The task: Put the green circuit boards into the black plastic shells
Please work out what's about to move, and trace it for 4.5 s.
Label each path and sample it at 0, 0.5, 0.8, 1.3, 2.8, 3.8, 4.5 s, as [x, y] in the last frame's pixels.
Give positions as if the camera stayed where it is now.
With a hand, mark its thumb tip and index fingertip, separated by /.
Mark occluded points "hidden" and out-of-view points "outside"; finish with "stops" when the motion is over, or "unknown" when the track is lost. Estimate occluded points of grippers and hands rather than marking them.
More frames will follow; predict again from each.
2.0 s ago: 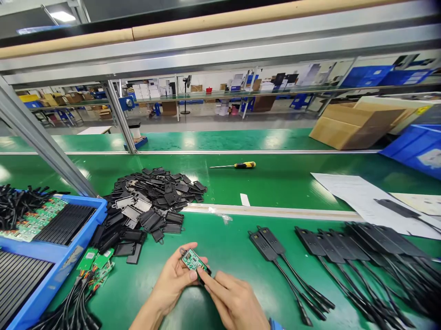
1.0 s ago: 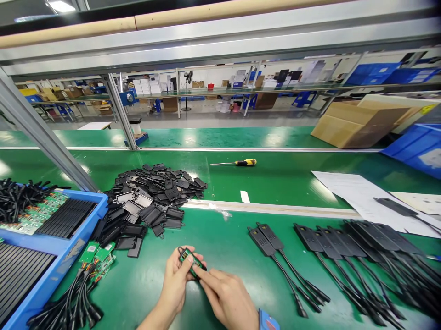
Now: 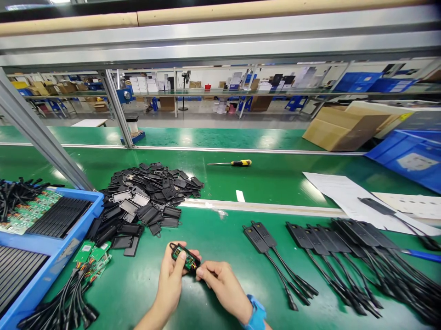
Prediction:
green circuit board with black cables: [185, 258] [187, 262] [194, 267] [194, 268] [190, 261] [189, 250] hidden
black plastic shell with loop: [185, 258] [187, 261] [192, 266] [193, 267] [190, 261] [189, 249] [199, 263]
flat black plastic cover: hidden hidden hidden hidden hidden [201, 218] [201, 263]
left hand: [185, 251]/[184, 246] [195, 254]/[194, 249] [202, 267]/[204, 271] [199, 271]/[205, 271] [196, 258]/[196, 252] [199, 262]/[192, 244] [214, 287]/[209, 256]
right hand: [196, 268]/[197, 285] [199, 267]/[200, 275] [203, 265]/[196, 263] [202, 264]/[199, 267] [215, 231]/[214, 236] [208, 211]/[205, 212] [207, 252]/[208, 251]

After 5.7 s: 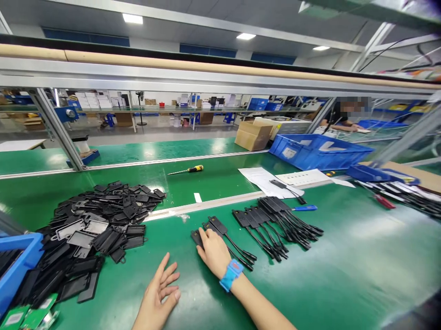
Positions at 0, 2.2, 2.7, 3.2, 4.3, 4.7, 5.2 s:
flat black plastic cover: [198, 239] hidden hidden [240, 224] stops
green circuit board with black cables: hidden hidden [135, 292] [152, 268] [154, 269] [152, 277] [152, 278]
black plastic shell with loop: hidden hidden hidden [100, 274] [152, 271] [151, 278] [152, 278]
left hand: [178, 287]/[167, 256] outside [76, 316]/[88, 295] [105, 278]/[98, 265] [155, 271]/[152, 252] [151, 268]/[152, 265] [150, 269]/[149, 262]

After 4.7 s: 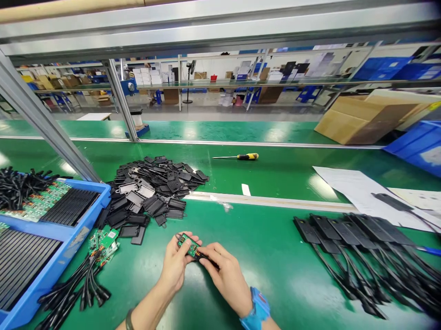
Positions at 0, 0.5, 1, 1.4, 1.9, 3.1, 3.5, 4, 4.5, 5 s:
green circuit board with black cables: [189, 246] [190, 247] [187, 246] [188, 249] [194, 252] [195, 255] [194, 255] [194, 259] [192, 254] [188, 242]
black plastic shell with loop: [189, 247] [190, 247] [187, 246] [188, 249] [192, 252] [193, 255] [192, 255] [192, 259] [191, 254] [188, 242]
left hand: [190, 238]/[190, 235] [189, 239]/[187, 232] [186, 239]/[183, 234] [188, 243]/[185, 237] [203, 251]/[205, 245] [200, 258]/[207, 256] [200, 258]/[206, 258] [197, 264]/[205, 261] [200, 259]/[204, 257] [196, 244]/[195, 238]
right hand: [204, 258]/[195, 252] [196, 261]/[202, 274] [196, 255]/[198, 267] [194, 253]/[200, 266] [204, 253]/[197, 251] [201, 255]/[199, 257] [200, 254]/[198, 256] [202, 256]/[198, 259] [199, 249]/[199, 252] [230, 205]/[227, 210]

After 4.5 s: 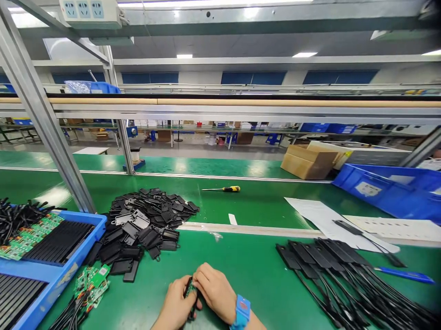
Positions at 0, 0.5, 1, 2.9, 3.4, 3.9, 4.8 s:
green circuit board with black cables: [189, 287] [185, 273] [177, 267] hidden hidden hidden hidden
black plastic shell with loop: [187, 287] [185, 273] [177, 267] hidden [197, 276] [198, 279] hidden
flat black plastic cover: hidden hidden hidden hidden [203, 276] [201, 276] [211, 264]
left hand: [197, 292]/[201, 291] [192, 273]/[191, 270] [185, 270]/[181, 262] unknown
right hand: [195, 280]/[196, 285] [222, 235]/[220, 240] [174, 222]/[176, 225] unknown

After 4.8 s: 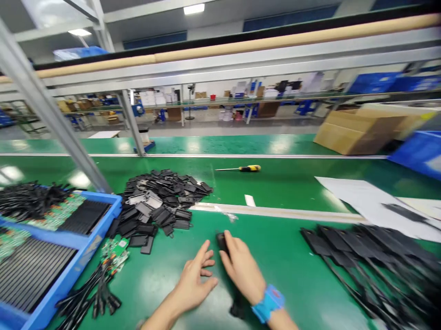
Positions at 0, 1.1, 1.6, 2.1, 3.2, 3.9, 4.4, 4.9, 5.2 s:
flat black plastic cover: [223, 244] [262, 239] stops
green circuit board with black cables: hidden [208, 235] [206, 233] [204, 231] [198, 245] [196, 251] stops
black plastic shell with loop: hidden [172, 230] [184, 233] [195, 237] [197, 246] [195, 251] stops
left hand: [215, 282]/[208, 243] [181, 233]/[179, 227] unknown
right hand: [227, 252]/[224, 233] [215, 255]/[202, 248] unknown

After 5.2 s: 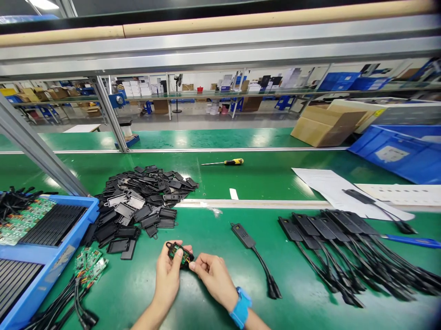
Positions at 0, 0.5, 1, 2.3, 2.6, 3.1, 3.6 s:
green circuit board with black cables: [180, 255] [181, 253] [188, 263] [179, 252] [175, 247] [175, 244] [192, 252]
black plastic shell with loop: [180, 255] [181, 253] [187, 263] [179, 252] [175, 247] [175, 244] [191, 253]
flat black plastic cover: hidden hidden hidden hidden hidden [177, 201] [200, 258]
left hand: [183, 248]/[181, 244] [189, 249]/[188, 243] [195, 267]/[199, 271] [187, 251]/[185, 241] [187, 255]/[182, 238] [185, 250]/[181, 239] [204, 283]/[202, 257]
right hand: [190, 263]/[197, 275] [189, 267]/[195, 277] [196, 262]/[191, 262] [217, 213]/[215, 215] [192, 204]/[191, 207] [183, 200]/[180, 200] [204, 246]/[204, 245]

